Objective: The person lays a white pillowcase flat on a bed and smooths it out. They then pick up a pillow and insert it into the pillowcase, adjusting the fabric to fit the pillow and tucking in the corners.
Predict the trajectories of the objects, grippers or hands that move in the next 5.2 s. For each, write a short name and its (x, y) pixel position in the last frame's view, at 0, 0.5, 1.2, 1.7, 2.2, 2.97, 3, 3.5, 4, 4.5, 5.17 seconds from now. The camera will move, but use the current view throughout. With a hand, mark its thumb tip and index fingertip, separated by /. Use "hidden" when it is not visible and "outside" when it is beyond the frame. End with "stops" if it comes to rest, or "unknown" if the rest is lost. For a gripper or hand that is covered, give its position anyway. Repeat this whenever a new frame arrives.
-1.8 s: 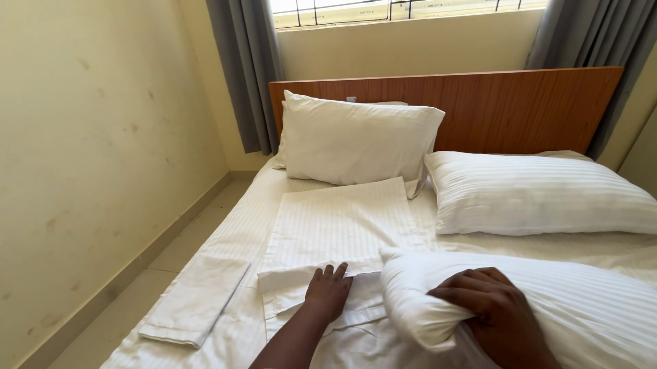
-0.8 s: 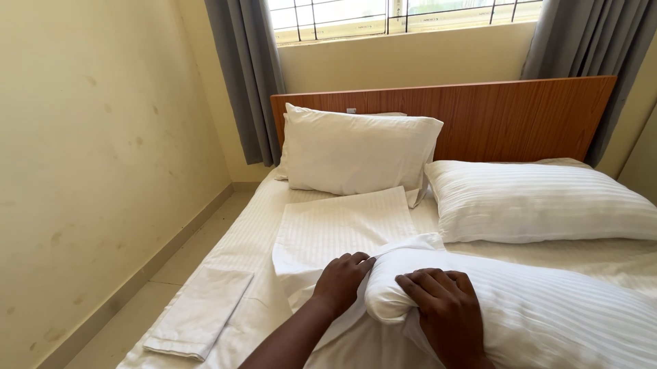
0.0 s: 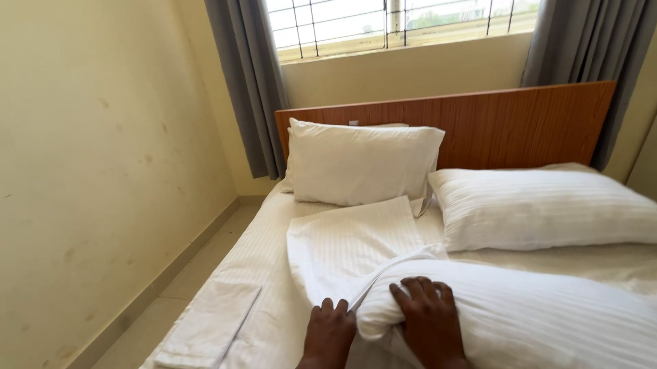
white striped pillow: (508, 316) (510, 321) (512, 323) (513, 320) (501, 315) (510, 312) (512, 312) (510, 313) (472, 293) (464, 290) (460, 289)
white pillowcase: (351, 249) (357, 248) (369, 248) (366, 258) (366, 254) (363, 252) (363, 252) (356, 258) (342, 250) (336, 254) (325, 261)
left hand: (338, 329)/(341, 326) (344, 335)/(343, 335) (346, 309)/(354, 300) (366, 351)/(368, 350) (368, 338)/(354, 316) (375, 333)/(365, 316) (374, 333)/(365, 317) (368, 325)/(366, 315) (346, 334)/(343, 322) (340, 322)/(332, 317) (347, 313)/(348, 312)
right hand: (404, 315)/(392, 283) (398, 305)/(394, 288) (384, 322)/(373, 303) (396, 311)/(388, 287) (386, 322)/(380, 301) (444, 361)/(457, 286) (445, 361)/(456, 286) (454, 320)/(433, 284) (427, 305)/(400, 271) (390, 329)/(372, 292) (361, 341)/(352, 318)

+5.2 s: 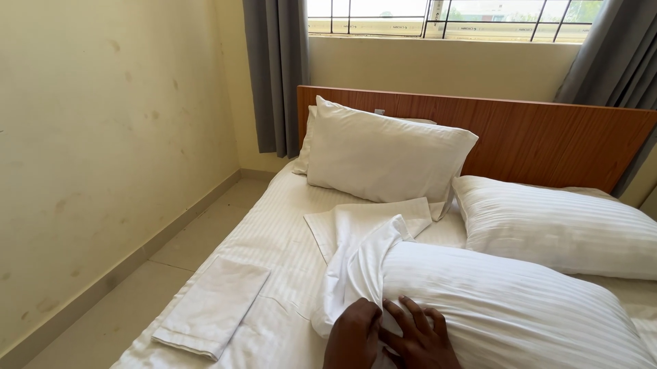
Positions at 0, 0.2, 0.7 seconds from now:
white pillowcase: (357, 258) (358, 259) (365, 242)
left hand: (378, 318)/(378, 317) (380, 326)/(379, 321) (380, 280)/(385, 261)

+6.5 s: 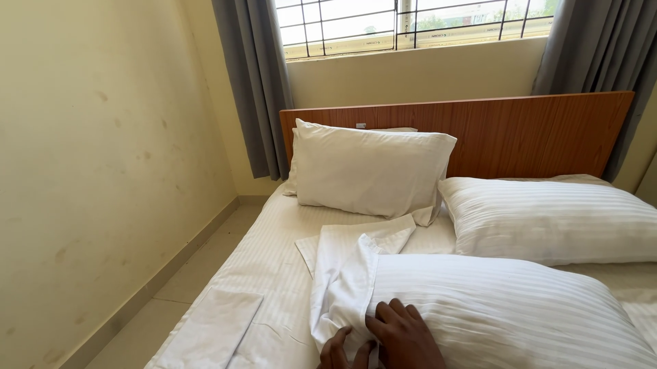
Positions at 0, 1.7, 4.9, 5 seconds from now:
white striped pillow: (488, 313) (497, 292) (447, 289) (441, 297)
white pillowcase: (347, 275) (359, 279) (249, 314) (251, 315)
right hand: (384, 343)/(374, 324) (409, 272)/(395, 256) (499, 339)/(518, 329) (475, 307)/(500, 290)

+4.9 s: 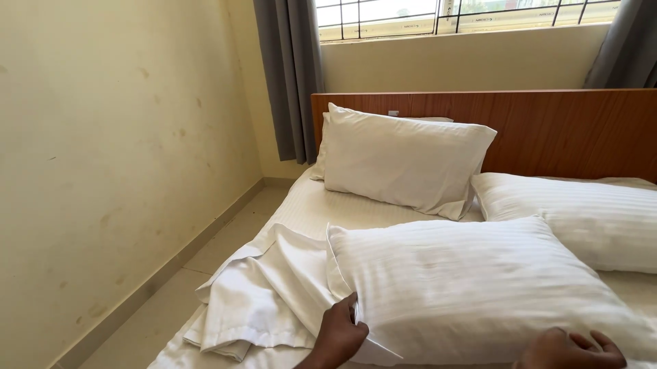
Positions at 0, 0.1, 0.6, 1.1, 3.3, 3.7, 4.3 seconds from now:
white striped pillow: (477, 289) (471, 296) (488, 304) stops
white pillowcase: (275, 292) (277, 293) (278, 309) (279, 308) (315, 288) (296, 274) (310, 288)
left hand: (362, 327)/(352, 295) (370, 336)/(361, 299) (375, 330)/(378, 316) (316, 313)/(333, 292) (361, 218)/(363, 219) (378, 215)/(376, 215) (371, 252)/(375, 241)
right hand: (538, 347)/(561, 339) (517, 311)/(549, 297) outside/(403, 368) (390, 364)/(399, 364) (372, 359)/(373, 362) (421, 359)/(425, 360) (435, 358)/(438, 358)

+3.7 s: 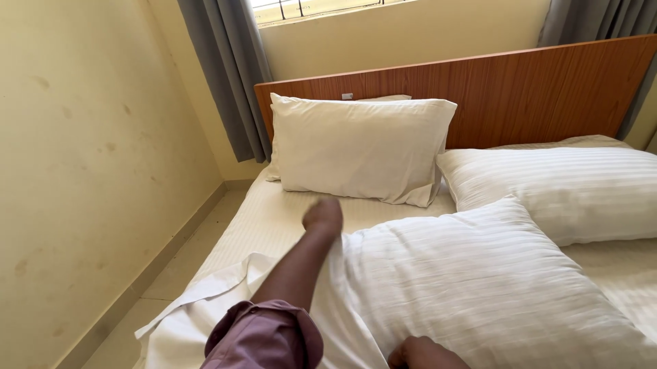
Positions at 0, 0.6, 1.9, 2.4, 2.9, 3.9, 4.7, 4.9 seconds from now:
white striped pillow: (472, 287) (472, 287) (476, 271) (469, 274) (450, 276) (442, 243) (445, 261) (441, 261)
white pillowcase: (246, 297) (258, 315) (277, 302) (282, 316) (271, 321) (287, 297) (242, 345) (246, 334)
left hand: (332, 211)/(332, 212) (325, 259)/(328, 245) (361, 335)/(359, 312) (359, 353)/(353, 330) (343, 336)/(352, 311) (193, 284)/(162, 263) (318, 363)/(319, 364) (316, 368)/(318, 366)

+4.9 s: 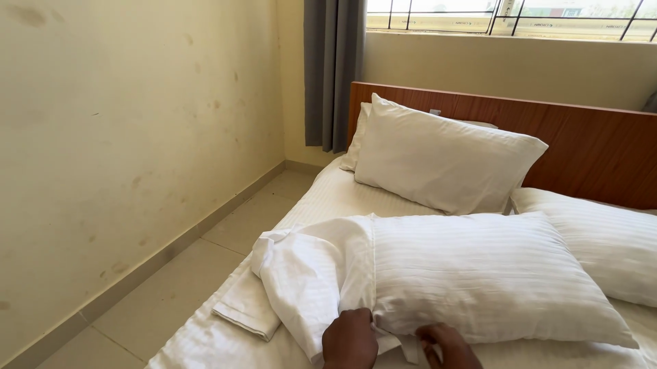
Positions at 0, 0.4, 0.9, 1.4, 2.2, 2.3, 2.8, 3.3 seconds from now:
left hand: (369, 322)/(368, 323) (372, 333)/(374, 313) (374, 328)/(374, 325) (391, 337)/(392, 327) (382, 315)/(379, 300) (383, 318)/(380, 298) (390, 318)/(385, 293) (398, 324)/(386, 280)
right hand: (426, 343)/(420, 326) (407, 343)/(388, 302) (403, 349)/(388, 317) (397, 341)/(399, 330) (414, 333)/(415, 334) (412, 332)/(412, 334) (404, 300)/(397, 284) (406, 271)/(397, 266)

